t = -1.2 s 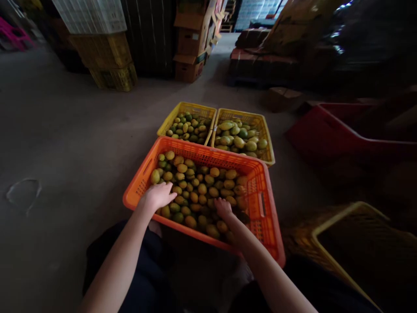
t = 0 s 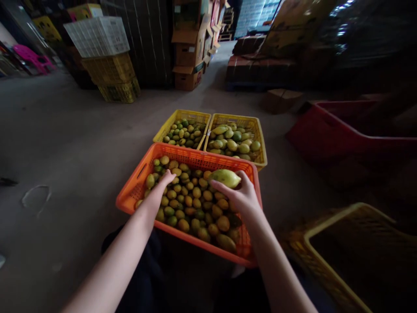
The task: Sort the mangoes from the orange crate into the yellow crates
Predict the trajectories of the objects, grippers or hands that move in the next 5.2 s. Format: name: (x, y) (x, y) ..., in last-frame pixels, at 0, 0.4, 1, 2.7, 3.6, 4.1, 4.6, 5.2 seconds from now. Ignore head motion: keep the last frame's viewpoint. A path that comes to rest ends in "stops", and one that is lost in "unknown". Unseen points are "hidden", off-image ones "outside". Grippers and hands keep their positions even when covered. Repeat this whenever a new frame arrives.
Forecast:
smooth green mango: (225, 179) (216, 180) (219, 176) hidden (220, 186) (223, 179) (206, 174) (183, 167)
large wrinkled yellow mango: hidden hidden (179, 171) (208, 180) (199, 180) (196, 175) (197, 179) (221, 173)

